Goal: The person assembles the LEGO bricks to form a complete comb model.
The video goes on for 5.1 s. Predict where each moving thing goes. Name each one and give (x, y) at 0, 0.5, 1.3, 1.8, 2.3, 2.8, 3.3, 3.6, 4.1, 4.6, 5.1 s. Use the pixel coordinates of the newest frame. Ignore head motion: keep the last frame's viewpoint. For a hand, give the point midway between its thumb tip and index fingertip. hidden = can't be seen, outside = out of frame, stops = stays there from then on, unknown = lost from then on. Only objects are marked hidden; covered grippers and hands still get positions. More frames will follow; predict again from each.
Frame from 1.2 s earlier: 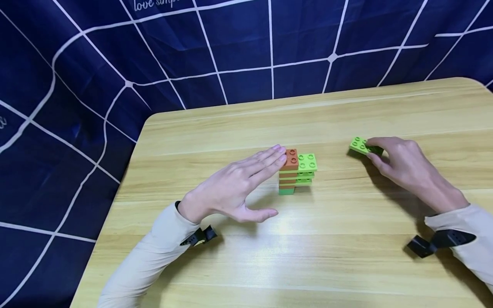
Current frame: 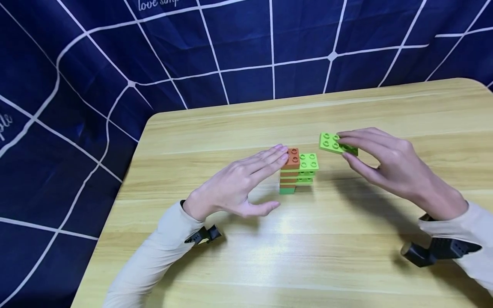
lime green flat LEGO plate: (339, 145) (326, 145) (307, 148) (301, 149) stops
right hand: (351, 147) (341, 148) (322, 153) (316, 155) (313, 157) (313, 158) (313, 155) (315, 153) (320, 150) stops

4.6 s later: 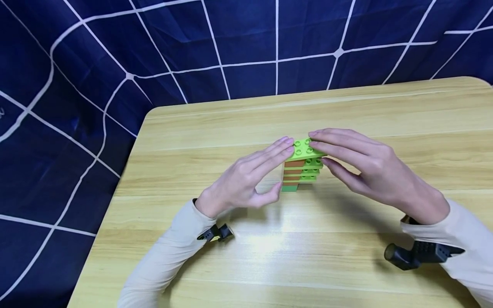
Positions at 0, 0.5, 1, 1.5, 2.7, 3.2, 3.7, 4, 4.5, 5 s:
lime green flat LEGO plate: (304, 150) (306, 150) (307, 150) (306, 150) (306, 150) (304, 149) (303, 143) (302, 138) (302, 134) (303, 146)
left hand: (294, 168) (296, 168) (297, 167) (298, 171) (300, 179) (299, 174) (297, 165) (299, 160) (303, 156) (306, 161)
right hand: (326, 155) (328, 156) (329, 156) (329, 157) (328, 157) (327, 157) (319, 164) (317, 157) (318, 157) (317, 164)

